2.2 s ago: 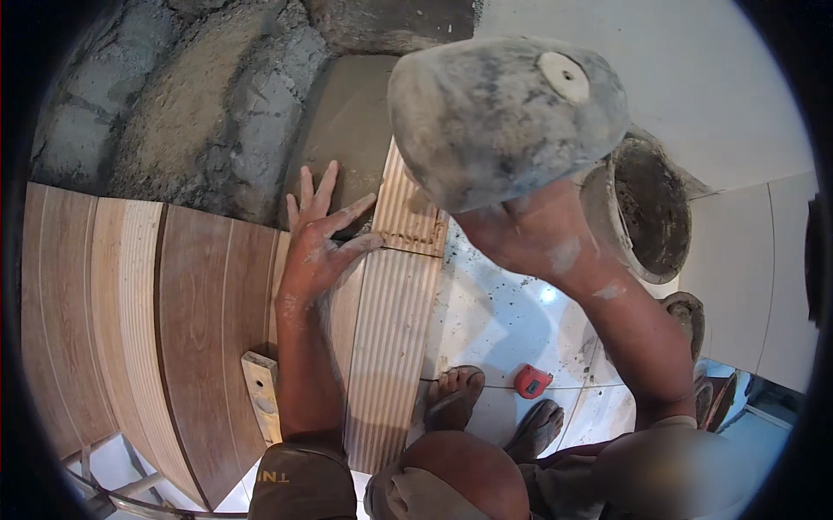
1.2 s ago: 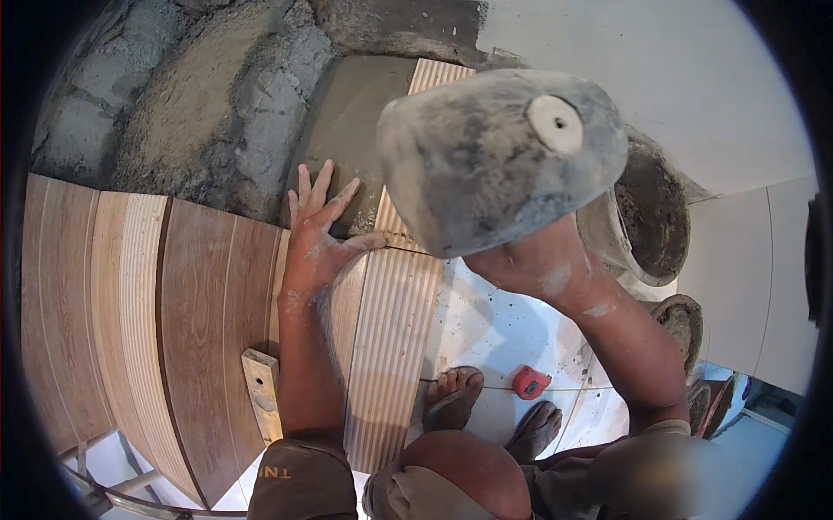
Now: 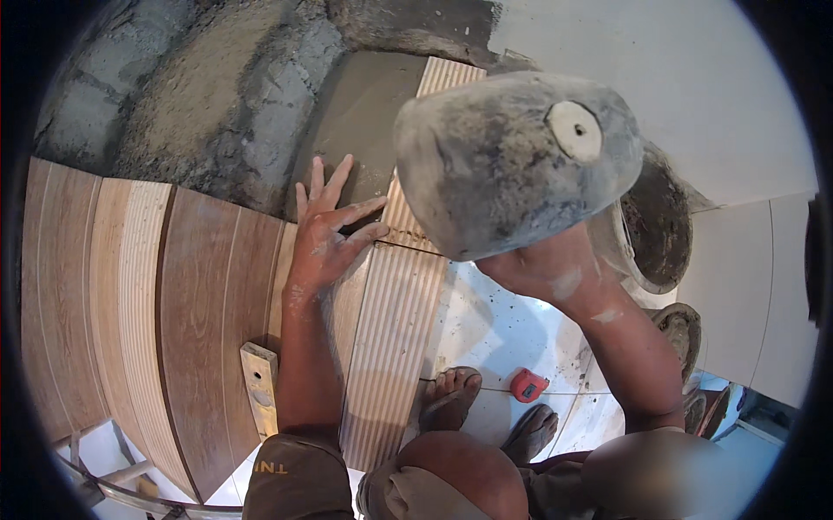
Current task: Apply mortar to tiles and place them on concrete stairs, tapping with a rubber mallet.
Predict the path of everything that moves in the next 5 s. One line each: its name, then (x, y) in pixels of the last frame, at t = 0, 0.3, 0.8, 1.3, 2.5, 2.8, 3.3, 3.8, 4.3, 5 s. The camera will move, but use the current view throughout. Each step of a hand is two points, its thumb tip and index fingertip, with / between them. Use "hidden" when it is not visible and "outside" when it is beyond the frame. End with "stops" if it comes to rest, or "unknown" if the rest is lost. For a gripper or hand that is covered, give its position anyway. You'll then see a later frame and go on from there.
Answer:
rubber mallet with wooden handle: (513, 169) (500, 167) (499, 155) (569, 12) (523, 26) (487, 21) (552, 32) (502, 52) (557, 46) (531, 31)
left hand: (383, 234)/(382, 202) (381, 234)/(380, 204) (381, 231)/(379, 203) (448, 255)/(423, 187) (456, 252)/(425, 189) (443, 235)/(409, 181) (395, 222)/(376, 179) (396, 224)/(373, 178) (418, 243)/(406, 192) (423, 250)/(412, 198)
right hand: (448, 224)/(445, 183) (439, 223)/(432, 181) (452, 211)/(436, 166) (499, 27)/(509, 32) (445, 51)/(452, 48) (450, 52)/(450, 55) (479, 39)/(477, 43) (441, 88)/(442, 91) (470, 69)/(465, 66) (467, 60)/(463, 60)

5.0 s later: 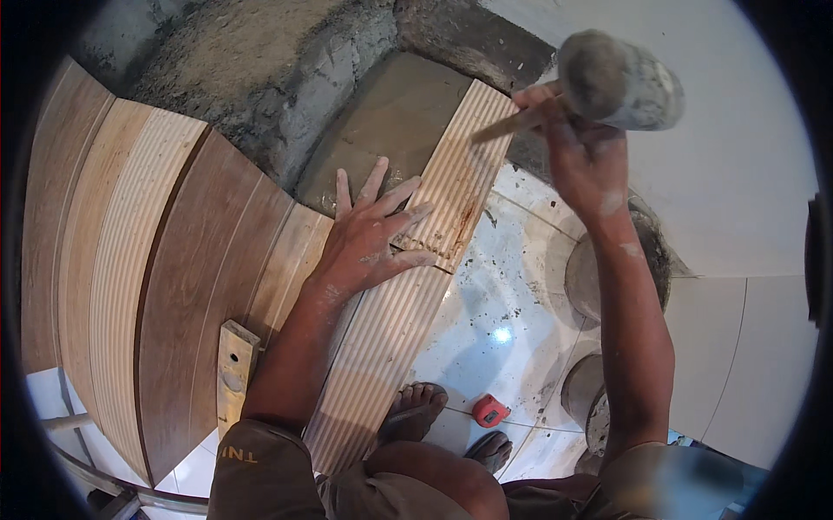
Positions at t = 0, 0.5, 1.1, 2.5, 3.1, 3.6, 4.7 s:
rubber mallet with wooden handle: (596, 91) (569, 62) (538, 15) (520, 5) (555, 57) (551, 89) (538, 102)
left hand: (427, 263)/(429, 209) (424, 265)/(425, 212) (411, 267)/(418, 209) (416, 263)/(420, 203) (415, 256)/(419, 200) (393, 230)/(406, 205) (393, 231)/(404, 202)
right hand: (533, 98)/(525, 95) (519, 77)/(517, 86) (510, 53)/(515, 52) (497, 32)/(503, 51) (510, 70)/(507, 77) (498, 112)/(495, 92) (488, 137)/(479, 117)

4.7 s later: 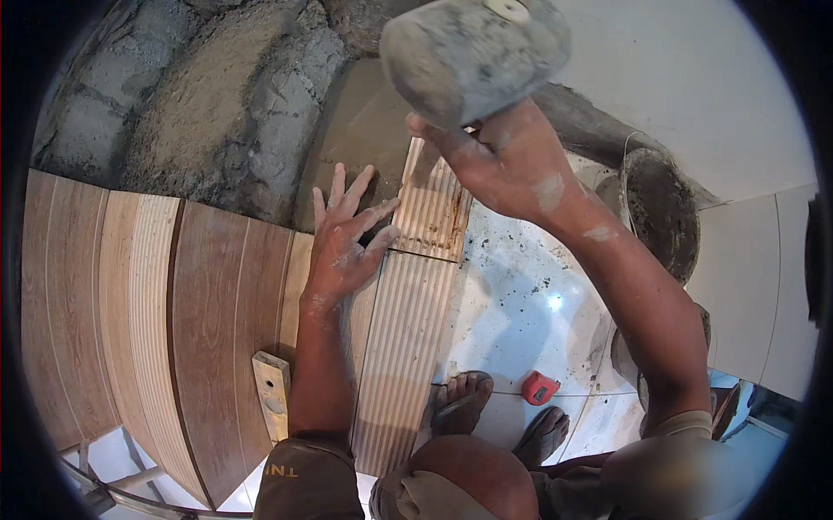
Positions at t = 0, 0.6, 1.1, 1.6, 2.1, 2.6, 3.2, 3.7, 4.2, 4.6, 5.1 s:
rubber mallet with wooden handle: (471, 68) (478, 64) (481, 57) (552, 33) (528, 37) (516, 54) (530, 84) (544, 102) (560, 133) (541, 112) (549, 53)
left hand: (392, 234)/(396, 204) (391, 234)/(394, 204) (389, 230)/(391, 201) (416, 244)/(401, 194) (418, 254)/(403, 195) unknown
right hand: (429, 122)/(420, 103) (442, 118)/(434, 102) (446, 108)/(438, 94) (474, 49)/(473, 40) (469, 65)/(470, 51) (453, 79)/(455, 54) (458, 122)/(453, 99) (473, 139)/(463, 120) (474, 163)/(463, 148) (475, 152)/(463, 141) (497, 82)/(495, 86)

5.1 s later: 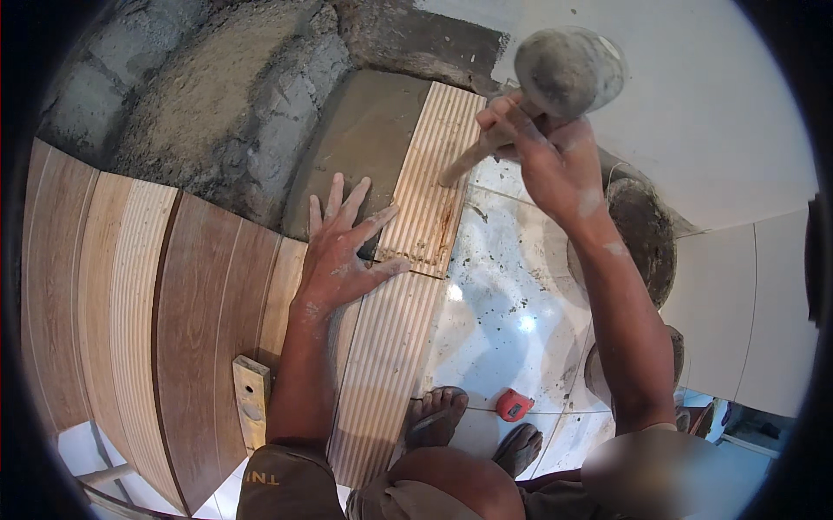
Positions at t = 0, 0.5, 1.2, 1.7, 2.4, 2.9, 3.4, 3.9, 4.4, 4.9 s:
rubber mallet with wooden handle: (553, 86) (561, 68) (541, 56) (536, 63) (630, 121) (543, 250) (531, 323) (527, 330) (523, 333) (532, 335)
left hand: (405, 270)/(392, 212) (404, 270)/(392, 211) (402, 271)/(392, 212) (401, 272)/(393, 212) (386, 238)/(371, 194) (384, 227)/(371, 188) (494, 334)/(510, 303) (489, 328)/(501, 304) (461, 323)/(479, 302) (459, 312)/(470, 289)
right hand: (501, 109)/(497, 112) (494, 79)/(491, 82) (487, 69)/(483, 62) (489, 78)/(484, 66) (571, 103)/(567, 96) (534, 262)/(536, 265) (525, 332)/(531, 331) (522, 343)/(534, 334) (497, 383)/(500, 364) (639, 438)/(649, 442)

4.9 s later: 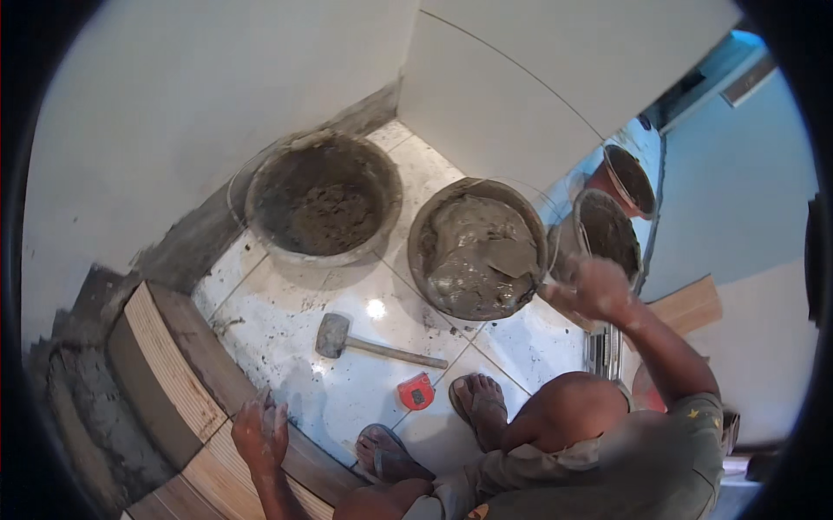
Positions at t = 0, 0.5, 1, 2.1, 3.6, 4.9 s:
metal trowel with wooden handle: (531, 278) (552, 274) (486, 311) (557, 342) (158, 339) (107, 288)
left hand: (278, 408)/(264, 392) (271, 408)/(259, 393) (274, 409)/(262, 393) (274, 411)/(261, 394) (301, 396)/(279, 379) (284, 403)/(261, 379)
right hand: (545, 294)/(566, 278) (577, 327)/(589, 313) (487, 354)/(504, 336) (539, 396)/(547, 382) (137, 348)/(124, 342) (98, 306)/(99, 299)

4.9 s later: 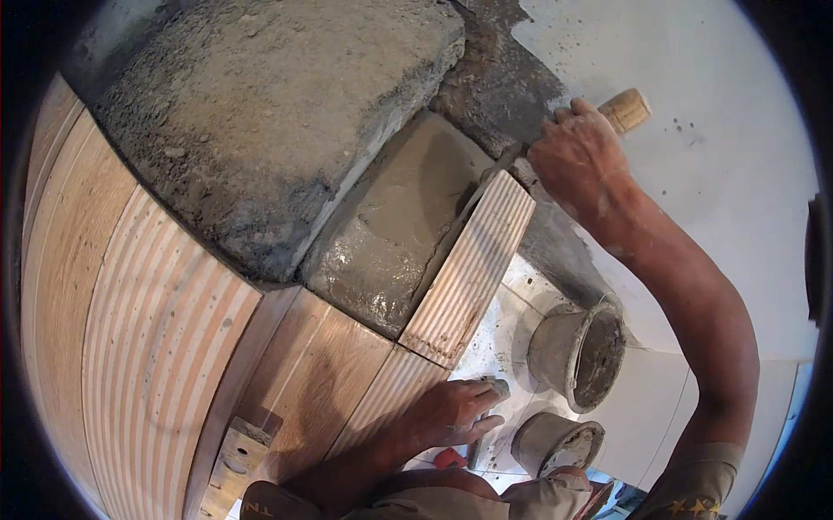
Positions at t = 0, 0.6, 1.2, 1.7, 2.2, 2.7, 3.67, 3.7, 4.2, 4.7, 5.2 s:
metal trowel with wooden handle: (534, 147) (530, 204) (482, 223) (474, 217) (469, 220) (461, 252) (449, 243) (443, 245) (455, 284) (440, 318) (404, 299)
left hand: (499, 422)/(509, 393) (502, 421)/(509, 394) (492, 426)/(495, 406) (493, 427)/(499, 405) (494, 426)/(495, 407) (486, 435)/(483, 420) (481, 437)/(476, 425) (481, 436)/(476, 424) (477, 436)/(474, 427) (472, 435)/(475, 431) (461, 445)/(464, 444)
right hand: (555, 166)/(561, 170) (545, 225)/(547, 230) (494, 233)/(470, 239) (485, 228)/(466, 235) (478, 230)/(457, 240) (475, 263)/(447, 274) (471, 240)/(453, 260) (464, 245)/(447, 266) (474, 291)/(448, 311) (454, 337)/(434, 345) (417, 323)/(396, 335)

